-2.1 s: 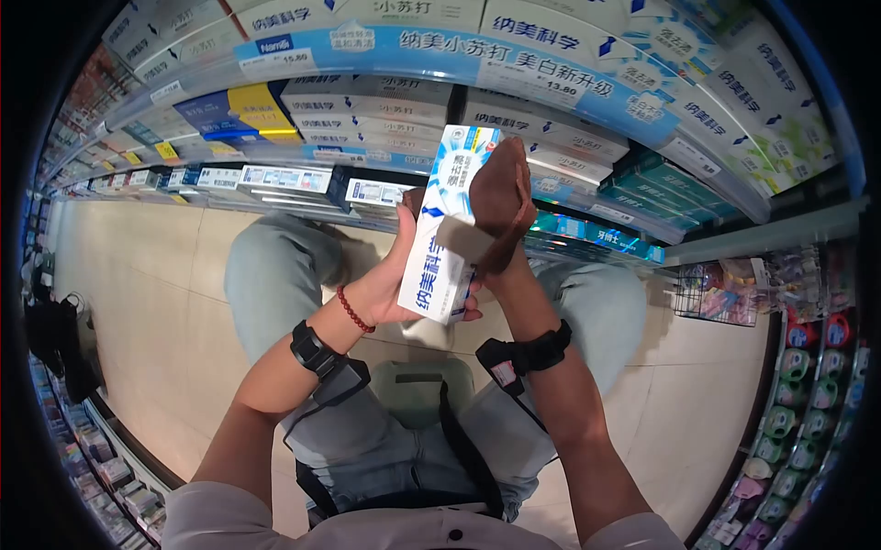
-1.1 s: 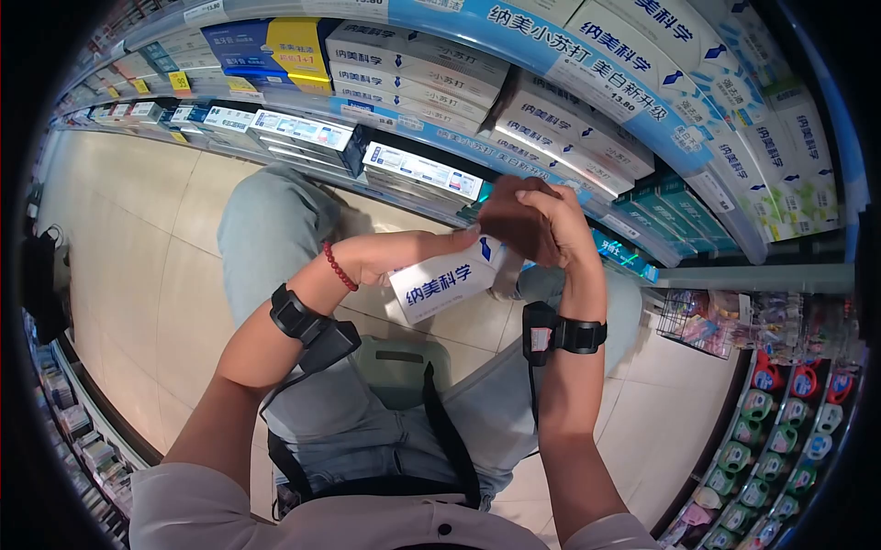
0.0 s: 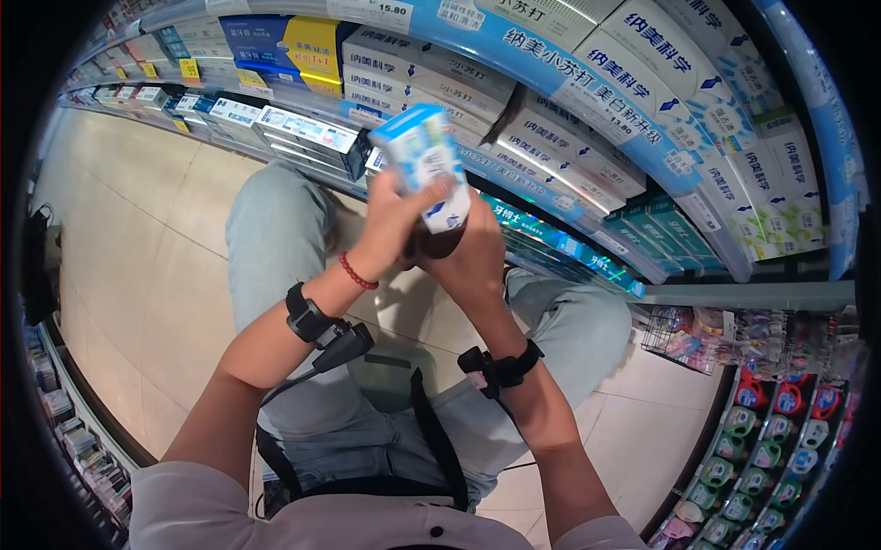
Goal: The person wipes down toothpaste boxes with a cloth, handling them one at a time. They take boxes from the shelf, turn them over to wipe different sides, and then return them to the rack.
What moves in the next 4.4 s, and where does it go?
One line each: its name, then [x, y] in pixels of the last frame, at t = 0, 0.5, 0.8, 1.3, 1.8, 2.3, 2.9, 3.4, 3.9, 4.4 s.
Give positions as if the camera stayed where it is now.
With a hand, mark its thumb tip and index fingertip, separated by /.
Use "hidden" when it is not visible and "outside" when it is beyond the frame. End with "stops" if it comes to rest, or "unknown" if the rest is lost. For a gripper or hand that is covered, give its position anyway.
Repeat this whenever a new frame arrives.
white and blue toothpaste box: [429, 176] [396, 175] [401, 178] [446, 208] [436, 219] [427, 279] [401, 280] stops
brown cloth: [438, 242] [432, 225] [433, 227] [443, 253] [452, 248] [542, 220] [624, 219] [512, 215] [465, 207] [480, 216]
left hand: [433, 174]/[444, 165] [377, 148]/[391, 141] [400, 161]/[408, 154] [435, 198]/[456, 200] [456, 213]/[432, 194] [422, 285]/[424, 266] [481, 281]/[480, 255] [489, 195]/[493, 180] [475, 200]/[482, 186] [514, 199]/[499, 177]
right hand: [413, 249]/[458, 190] [458, 206]/[456, 200] [466, 208]/[463, 208] [444, 229]/[450, 211] [459, 237]/[469, 226] [548, 212]/[552, 197] [652, 216]/[620, 168] [521, 201]/[486, 178] [494, 196]/[469, 189] [537, 192]/[489, 175]

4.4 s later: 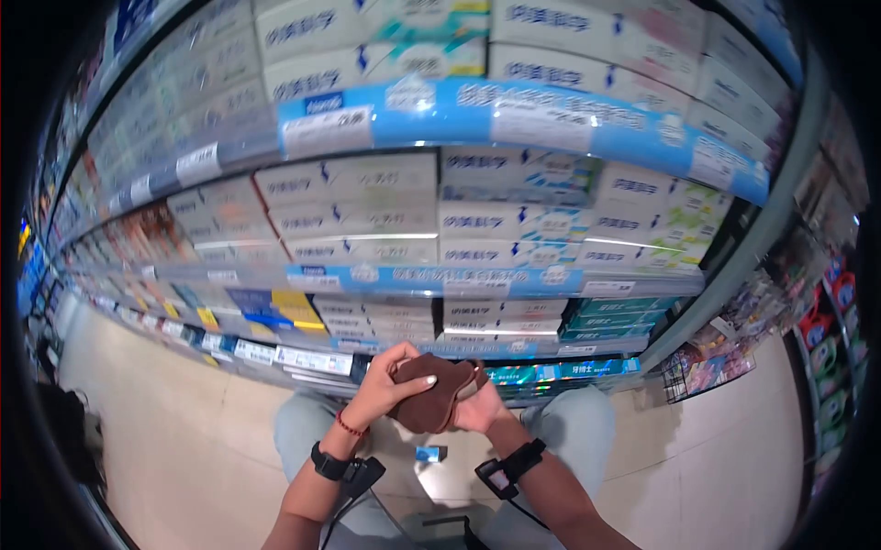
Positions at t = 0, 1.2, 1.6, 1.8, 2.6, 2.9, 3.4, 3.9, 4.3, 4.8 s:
brown cloth: [432, 392] [459, 402] [505, 380] [498, 372] [505, 354] [510, 356] [447, 370] [449, 364] [464, 347] [416, 383]
white and blue toothpaste box: [512, 220] [512, 220] [512, 220] [516, 216] [524, 263] [467, 390] [439, 422] [426, 411] [449, 388] [391, 361]
left hand: [435, 377]/[422, 367] [450, 398]/[433, 388] [489, 280]/[469, 257] [508, 239]/[496, 201] [488, 275]/[507, 240] [485, 414]/[478, 385] [450, 432]/[440, 405] [422, 416]/[438, 406] [447, 419]/[427, 380] [382, 382]/[409, 378]
right hand: [476, 355]/[436, 361] [458, 407]/[461, 392] [524, 368]/[495, 348] [527, 357]/[500, 338] [530, 342]/[504, 333] [521, 341]/[508, 329] [441, 370]/[450, 351] [470, 347]/[440, 348] [486, 338]/[455, 323] [398, 400]/[420, 379]

